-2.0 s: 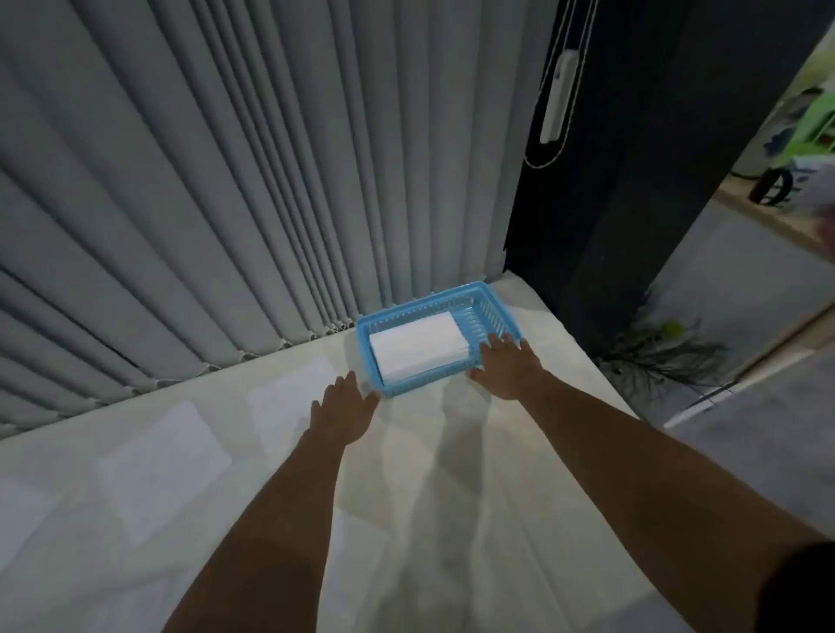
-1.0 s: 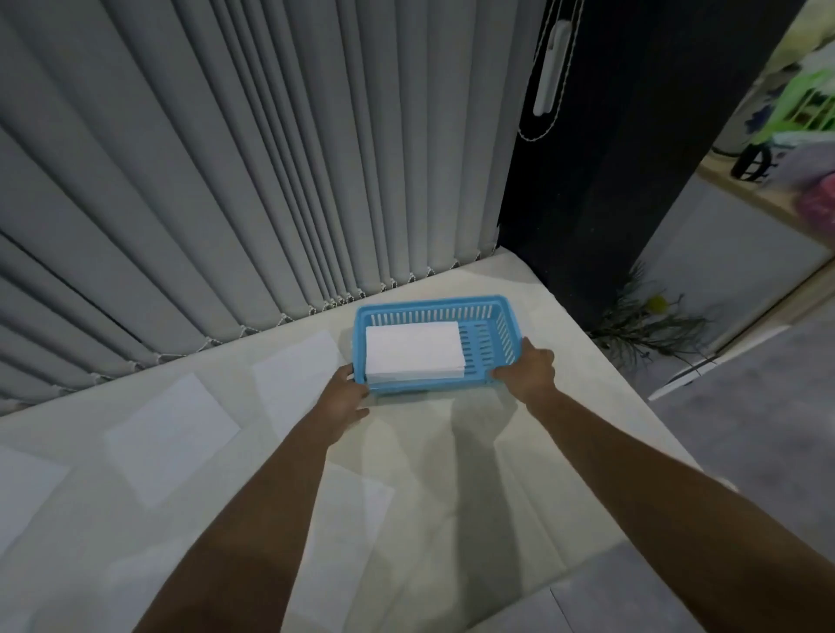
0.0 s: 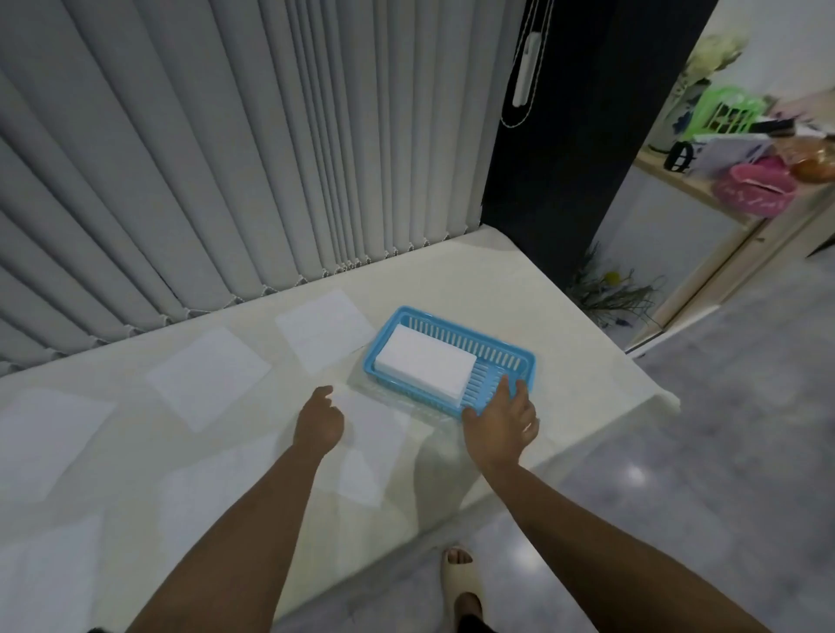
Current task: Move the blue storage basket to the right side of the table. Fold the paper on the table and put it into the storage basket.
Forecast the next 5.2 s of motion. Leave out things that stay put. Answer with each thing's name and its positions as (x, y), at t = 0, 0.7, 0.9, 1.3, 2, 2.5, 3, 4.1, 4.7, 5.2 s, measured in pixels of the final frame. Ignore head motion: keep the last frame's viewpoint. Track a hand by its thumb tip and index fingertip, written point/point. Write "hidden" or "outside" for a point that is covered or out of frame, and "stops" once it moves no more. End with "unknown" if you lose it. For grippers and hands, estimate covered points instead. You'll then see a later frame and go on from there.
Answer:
white paper sheet: (363, 448) (363, 448) (363, 448) (360, 459) (346, 455) (352, 466) (366, 474) (392, 334) (436, 365) (429, 367)
left hand: (329, 413)/(327, 393) (298, 468)/(284, 455) (300, 468)/(289, 453) (315, 436)/(300, 413) (286, 423)/(300, 415) (316, 429)/(323, 413) (343, 433)/(345, 424) (374, 335)/(378, 338) (370, 338)/(376, 338) (359, 352)/(369, 338)
right hand: (469, 409)/(505, 379) (358, 396)/(342, 380) (359, 391)/(341, 382) (352, 399)/(331, 385) (369, 439)/(369, 442) (367, 456)/(366, 447) (396, 482)/(396, 476) (422, 346)/(423, 351) (480, 368)/(482, 373) (470, 368)/(469, 375)

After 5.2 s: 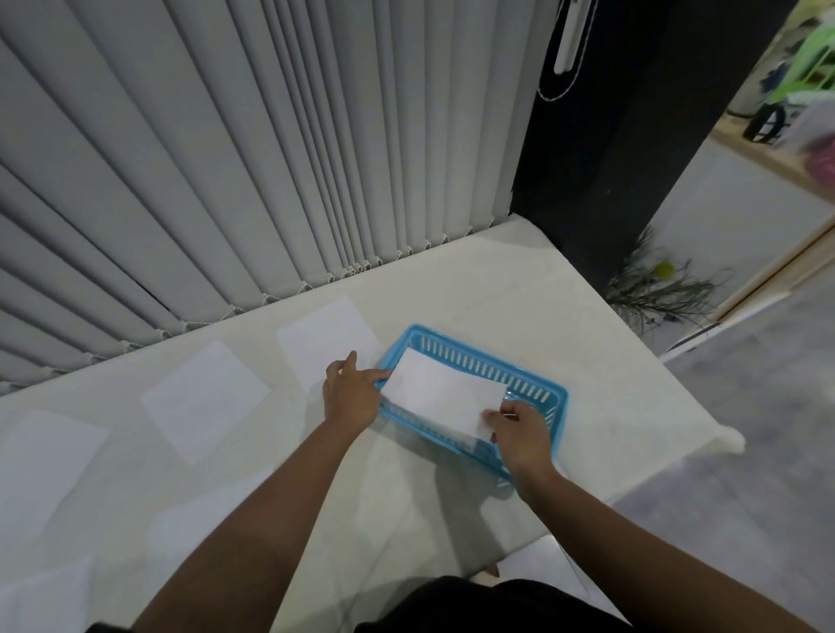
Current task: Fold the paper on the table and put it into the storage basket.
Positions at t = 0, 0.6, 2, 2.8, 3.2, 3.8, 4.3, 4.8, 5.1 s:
white paper sheet: (326, 341) (326, 341) (326, 341) (326, 341) (326, 341) (331, 353) (338, 360) (347, 362) (332, 347)
left hand: (360, 385)/(374, 364) (362, 382)/(384, 370) (420, 401)/(412, 360) (305, 350)/(291, 335) (296, 335)/(280, 316) (290, 344)/(291, 340) (330, 359)/(323, 347) (328, 348)/(324, 347) (323, 340)/(313, 336)
right hand: (488, 409)/(487, 416) (478, 406)/(480, 411) (439, 436)/(461, 390) (364, 337)/(367, 317) (332, 321)/(334, 303) (334, 315)/(336, 310) (345, 347)/(366, 353) (362, 349)/(374, 352) (364, 347)/(366, 356)

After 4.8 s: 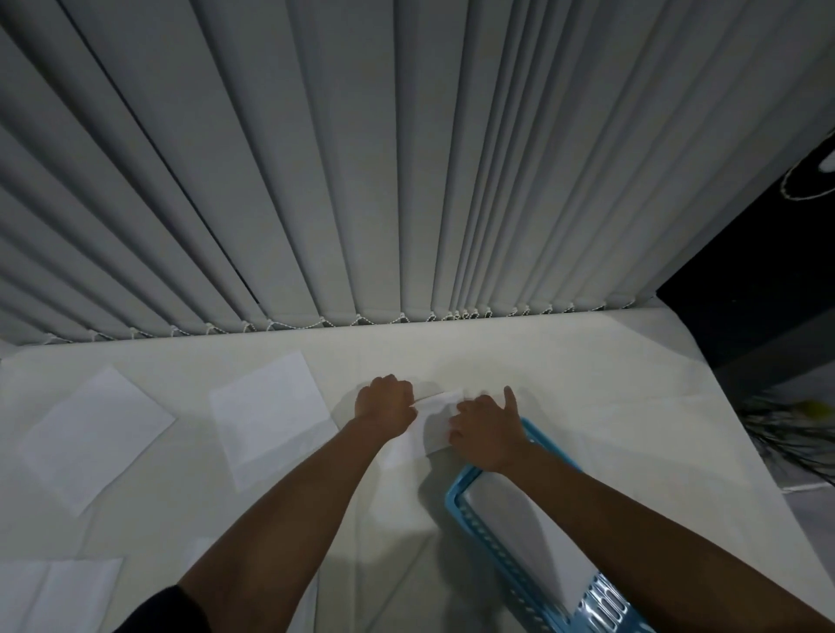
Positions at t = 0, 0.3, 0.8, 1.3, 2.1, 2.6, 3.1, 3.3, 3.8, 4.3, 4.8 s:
blue plastic basket: (548, 538) (548, 538) (548, 538) (548, 538) (548, 538) (548, 538) (567, 546) (564, 545) (448, 521) (417, 522) (417, 533)
white paper sheet: (428, 428) (424, 420) (457, 434) (539, 509) (539, 524) (534, 519) (535, 526) (537, 525) (420, 501) (385, 503) (386, 499)
left hand: (411, 405)/(406, 399) (415, 407)/(408, 403) (447, 445)/(453, 442) (493, 486)/(494, 503) (455, 471)/(482, 461) (458, 469)/(482, 461) (458, 469)/(468, 439) (476, 486)/(463, 473) (360, 471)/(355, 465) (305, 491)/(310, 471) (170, 603)/(164, 588)
right hand: (452, 425)/(460, 426) (463, 437)/(459, 443) (490, 483)/(486, 478) (590, 561)/(595, 572) (599, 572)/(593, 583) (599, 580)/(596, 567) (658, 613)/(688, 597) (632, 615)/(669, 609) (504, 572)/(541, 549) (441, 586)/(525, 562) (267, 570)/(274, 503)

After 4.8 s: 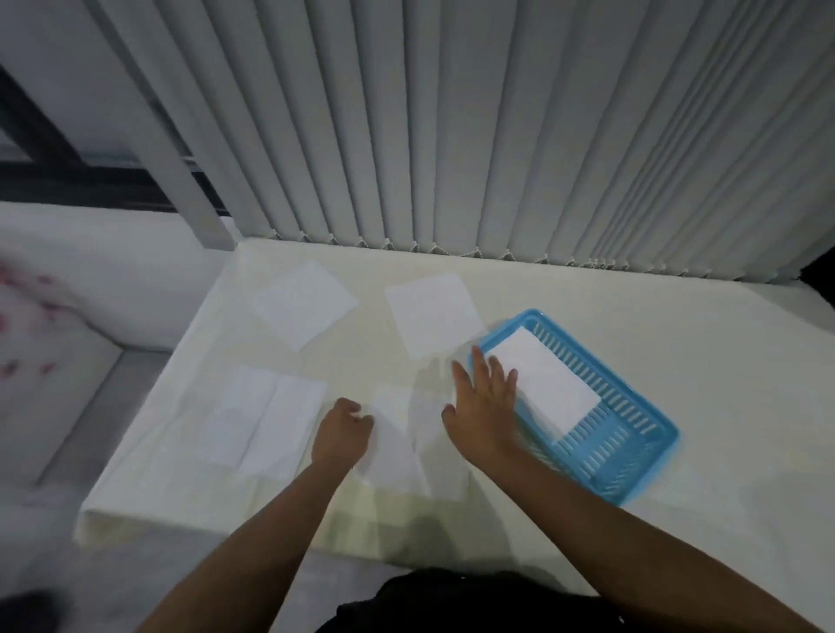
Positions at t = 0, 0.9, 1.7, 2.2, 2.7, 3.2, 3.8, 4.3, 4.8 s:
white paper sheet: (415, 441) (404, 434) (418, 441) (417, 442) (433, 388) (535, 362) (551, 379) (545, 377) (545, 377)
left hand: (368, 417)/(358, 410) (359, 408)/(368, 409) (390, 430)/(389, 416) (403, 410)/(402, 414) (423, 366)/(418, 368) (496, 350)/(503, 351) (481, 329)/(501, 331) (483, 331)/(504, 335) (483, 339)/(503, 335)
right hand: (450, 401)/(457, 357) (399, 367)/(394, 370) (451, 422)/(440, 418) (464, 435)/(446, 414) (479, 421)/(478, 429) (553, 391)/(558, 397) (589, 410)/(599, 428) (577, 403)/(596, 421) (575, 398)/(587, 418)

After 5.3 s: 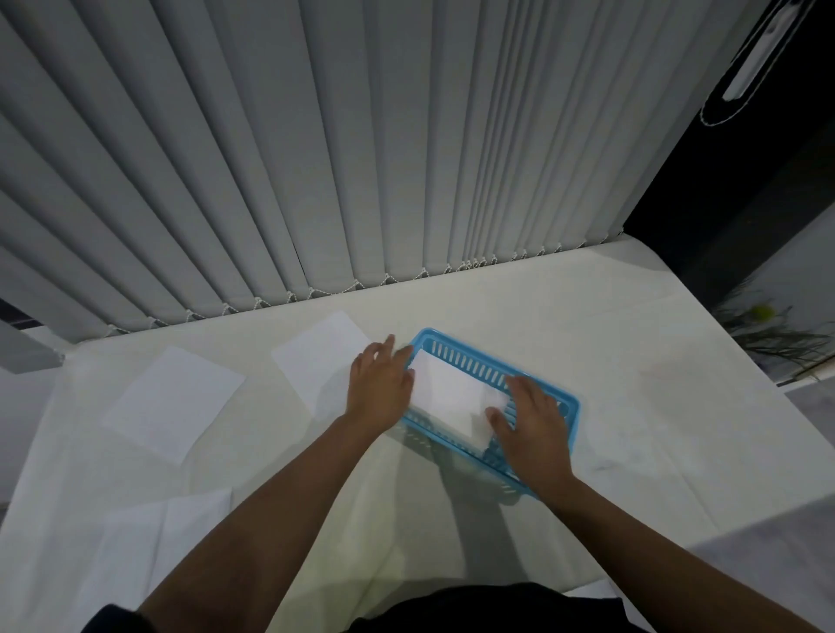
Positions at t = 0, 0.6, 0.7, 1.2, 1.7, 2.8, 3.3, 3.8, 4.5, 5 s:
white paper sheet: (320, 359) (320, 359) (320, 359) (320, 359) (322, 368) (339, 363) (343, 347) (417, 371) (466, 400) (461, 397)
left hand: (407, 367)/(409, 343) (410, 377)/(395, 345) (366, 363)/(349, 344) (294, 355)/(280, 339) (293, 354)/(298, 351) (318, 364)/(319, 364) (355, 361)/(352, 347) (398, 365)/(403, 363) (385, 368)/(403, 365) (386, 367)/(407, 362)
right hand: (491, 406)/(510, 376) (452, 405)/(467, 369) (432, 377)/(448, 347) (336, 331)/(337, 307) (336, 332)/(322, 316) (365, 353)/(364, 355) (379, 351)/(376, 365) (444, 388)/(446, 390) (516, 415)/(517, 431) (508, 414)/(508, 423)

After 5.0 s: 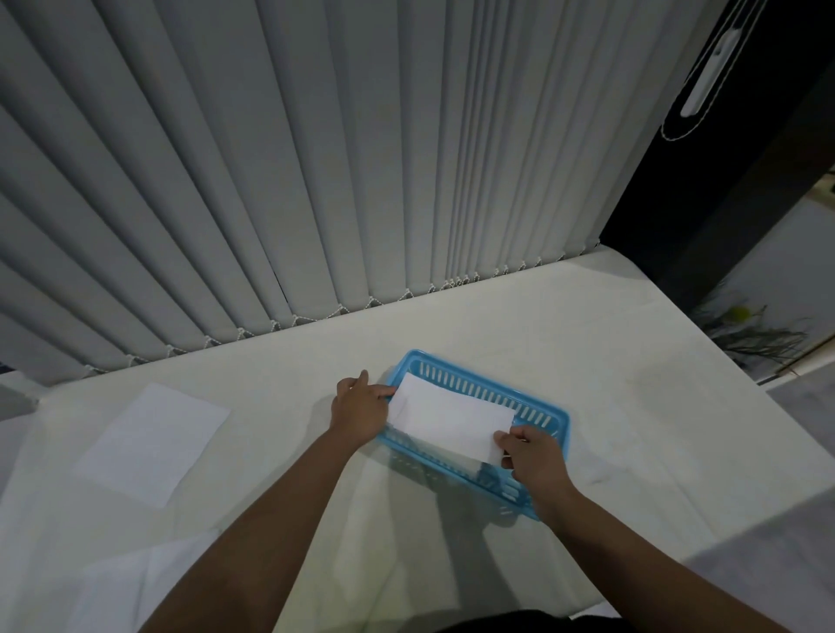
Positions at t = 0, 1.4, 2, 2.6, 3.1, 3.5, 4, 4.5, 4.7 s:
blue plastic basket: (470, 431) (470, 431) (472, 434) (397, 478) (327, 473) (315, 467) stops
white paper sheet: (450, 419) (447, 421) (441, 423) (362, 473) (294, 458) (288, 457) (288, 445) stops
creased white paper sheet: (137, 583) (137, 583) (137, 583) (137, 583) (137, 583) (137, 583) (137, 583) outside outside
left hand: (373, 392)/(395, 385) (436, 422)/(422, 379) (382, 400)/(383, 406) (289, 475)/(295, 473) (215, 444)/(229, 447) (210, 444)/(214, 432) (90, 630)/(53, 628) outside outside
right hand: (499, 433)/(499, 442) (464, 450)/(478, 406) (527, 449)/(542, 442) (457, 486)/(476, 469) (356, 501)/(398, 484) (317, 519)/(389, 483) (209, 566)/(208, 525) (112, 602)/(83, 577) (97, 593)/(49, 584)

